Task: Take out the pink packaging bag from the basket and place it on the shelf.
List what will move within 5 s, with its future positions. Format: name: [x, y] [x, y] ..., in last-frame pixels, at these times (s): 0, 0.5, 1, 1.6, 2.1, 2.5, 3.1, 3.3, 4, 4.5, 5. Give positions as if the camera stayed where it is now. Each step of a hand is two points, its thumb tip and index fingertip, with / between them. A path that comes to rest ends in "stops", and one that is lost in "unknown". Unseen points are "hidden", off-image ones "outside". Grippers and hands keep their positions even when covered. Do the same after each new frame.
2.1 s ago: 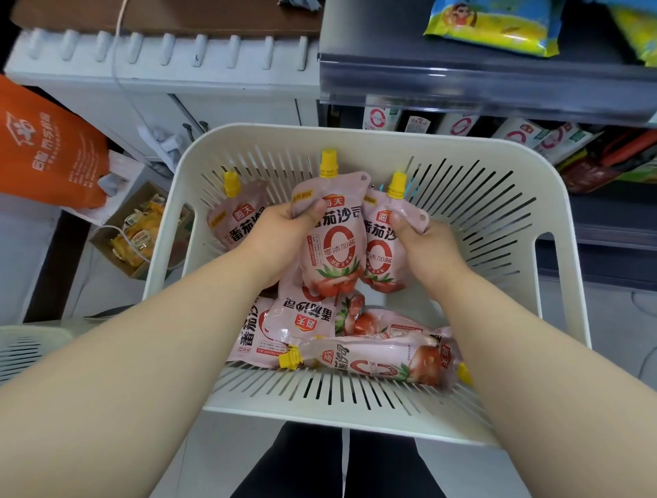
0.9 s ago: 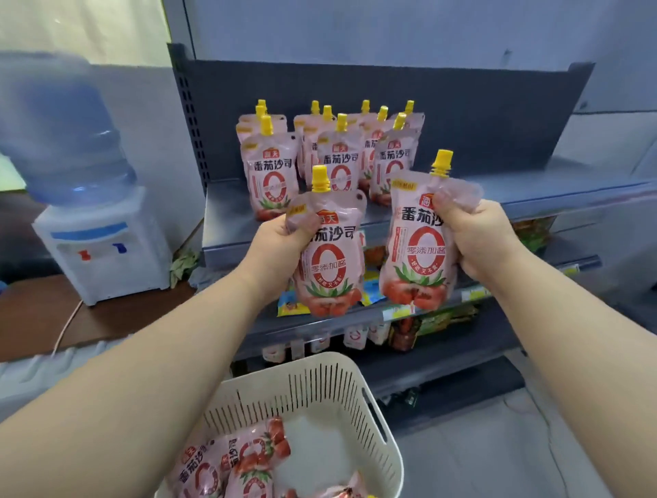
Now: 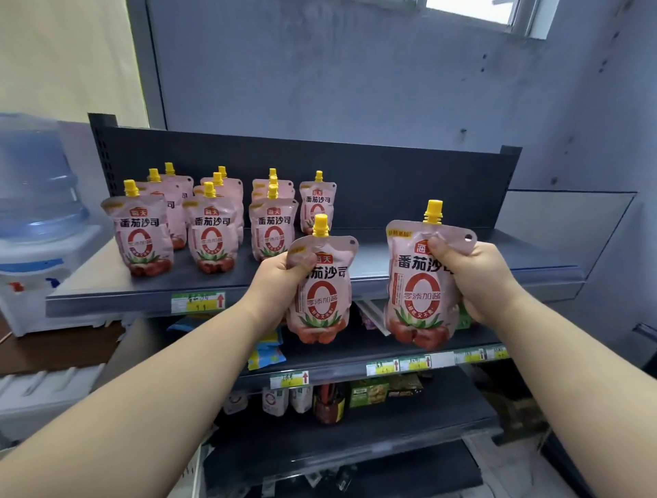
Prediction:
pink ketchup pouch with yellow cap: [320, 287] [320, 231] [339, 219] [348, 218] [344, 227] [351, 221] [342, 220] [342, 220] [335, 223] stops
pink ketchup pouch with yellow cap: [424, 282] [382, 226] [367, 210] [346, 204] [328, 205] [327, 205] [331, 200] [332, 199] [329, 193] stops
left hand: [316, 254]/[324, 260] [311, 209]/[319, 215] [331, 205]/[335, 209] [337, 206]/[338, 207] [332, 216]/[336, 211] [345, 212]/[347, 202] [335, 208]/[333, 205] [336, 209]/[335, 204] [331, 197]/[329, 170] [330, 221]/[328, 189] [319, 269]/[309, 229]
right hand: [428, 236]/[419, 247] [387, 195]/[382, 203] [364, 185]/[361, 193] [338, 185]/[336, 192] [323, 193]/[321, 201] [324, 196]/[321, 198] [330, 194]/[330, 193] [335, 193]/[332, 190] [351, 172]/[349, 158] [336, 207]/[335, 182] [333, 268]/[321, 232]

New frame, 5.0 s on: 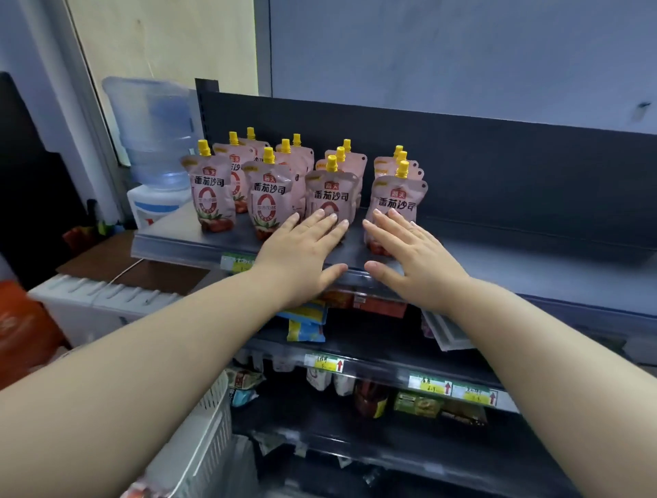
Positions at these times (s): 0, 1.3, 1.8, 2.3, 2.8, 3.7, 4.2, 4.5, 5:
pink ketchup pouch with yellow cap: hidden [100, 453] [100, 453] [100, 453] [97, 450] [110, 448] [124, 455] [142, 466] [120, 423]
pink ketchup pouch with yellow cap: hidden outside outside outside [92, 496] [141, 441] [166, 438] [161, 437] [157, 436]
left hand: [349, 258]/[349, 209] [73, 403]/[90, 363] [77, 437]/[92, 404] [86, 433]/[104, 402] [60, 450]/[93, 444] [96, 424]/[129, 404] [119, 438]/[139, 432] [140, 472]/[162, 446] [145, 406]/[141, 400]
right hand: [362, 261]/[362, 216] [119, 419]/[140, 378] [125, 452]/[146, 414] [95, 480]/[119, 445] [92, 489]/[120, 474] [176, 420]/[172, 422] [190, 426]/[199, 421] [188, 424]/[192, 423] [183, 421]/[189, 420]

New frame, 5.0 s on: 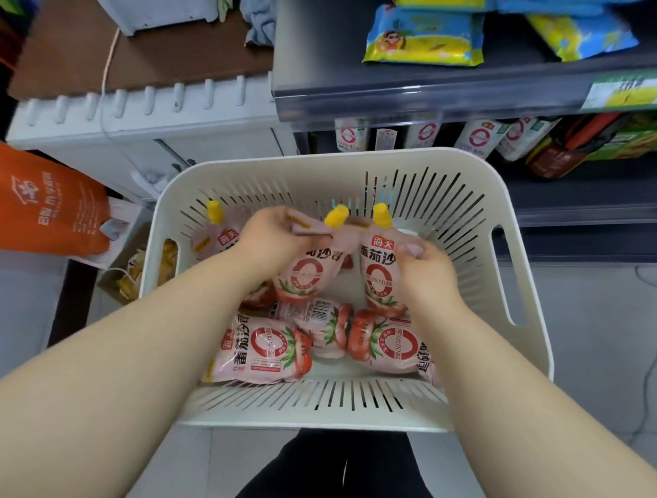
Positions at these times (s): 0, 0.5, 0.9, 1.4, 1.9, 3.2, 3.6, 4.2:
pink ketchup pouch with yellow cap: [311, 265] [318, 284] [315, 286] [315, 287] [313, 287] outside hidden hidden
pink ketchup pouch with yellow cap: [384, 270] [371, 279] [369, 285] [363, 289] [359, 290] hidden hidden hidden
left hand: [336, 237]/[317, 230] [322, 247]/[319, 240] [311, 236]/[311, 233] [332, 260]/[326, 244] [323, 261]/[323, 253] outside unknown
right hand: [405, 242]/[400, 237] [383, 241]/[377, 249] [382, 240]/[378, 249] [350, 254]/[356, 238] [347, 255]/[352, 250] unknown

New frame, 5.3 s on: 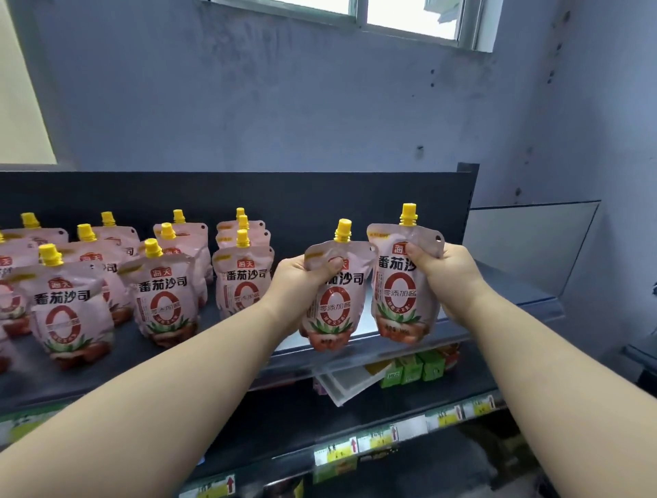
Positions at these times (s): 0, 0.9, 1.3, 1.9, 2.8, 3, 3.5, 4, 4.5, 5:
pink ketchup pouch with yellow cap: [335, 294] [353, 278] [336, 249] [320, 235] [316, 247] [315, 247] [315, 247] [315, 247] [315, 247] hidden
pink ketchup pouch with yellow cap: [403, 282] [360, 252] [343, 245] [307, 237] [303, 232] [302, 230] [297, 226] [297, 226] [297, 226] hidden
left hand: [342, 260]/[345, 268] [343, 252]/[342, 244] [329, 231]/[337, 221] [307, 225]/[306, 216] [303, 235]/[303, 228] [304, 234]/[302, 228] [302, 214]/[296, 206] [276, 195]/[263, 176] [100, 269]/[76, 229] outside
right hand: [406, 239]/[398, 251] [356, 225]/[354, 235] [332, 222]/[335, 225] [299, 223]/[301, 227] [302, 226]/[302, 227] [302, 226]/[301, 226] [317, 204]/[314, 201] [295, 183]/[283, 167] [72, 266]/[45, 222] outside

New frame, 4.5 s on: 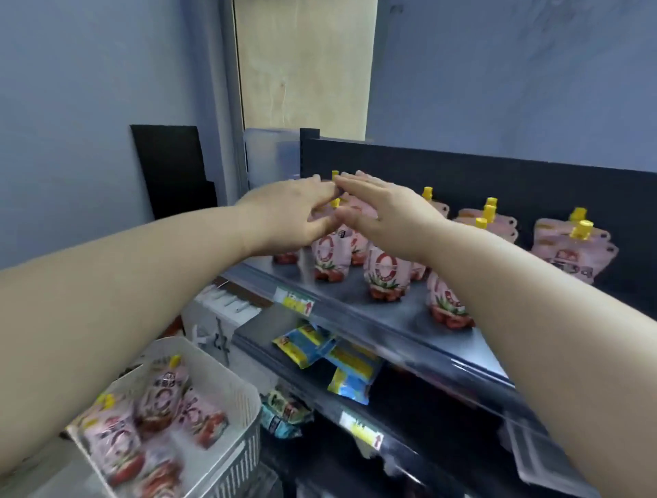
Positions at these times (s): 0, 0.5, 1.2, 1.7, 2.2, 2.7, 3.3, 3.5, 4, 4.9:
pink ketchup pouch with yellow cap: [201, 417] [201, 417] [201, 417] [201, 417] [201, 417] [201, 417] [190, 415] [190, 426] [194, 434] [196, 448]
left hand: [348, 212]/[348, 181] [184, 360]/[189, 319] [182, 418]/[181, 389] [167, 418]/[179, 392] [150, 412]/[169, 388] [168, 413]/[191, 397] [169, 411]/[185, 405] [165, 412]/[181, 407] [147, 414]/[165, 407] [155, 374]/[175, 357]
right hand: [334, 204]/[333, 171] [185, 360]/[195, 320] [201, 424]/[208, 399] [187, 422]/[203, 403] [170, 441]/[194, 427] [174, 449]/[198, 435] [184, 426]/[202, 405] [188, 436]/[201, 423] [180, 438]/[204, 417] [203, 423]/[205, 424]

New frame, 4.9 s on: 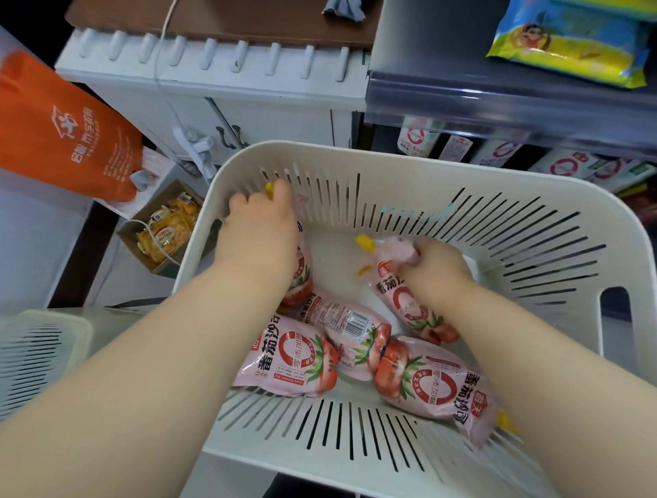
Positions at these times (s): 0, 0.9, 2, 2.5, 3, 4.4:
pink ketchup pouch with yellow cap: [296, 257] [309, 269] [362, 246] [364, 246] [366, 227] hidden
pink ketchup pouch with yellow cap: [406, 293] [409, 272] [418, 267] [421, 270] [469, 246] hidden
left hand: [266, 233]/[272, 184] [289, 234]/[299, 228] [367, 238]/[368, 233] [371, 232]/[369, 233] [374, 196]/[372, 184] unknown
right hand: [395, 260]/[400, 259] [432, 267]/[421, 257] [420, 265]/[422, 250] [421, 259]/[430, 253] [481, 216]/[489, 213] unknown

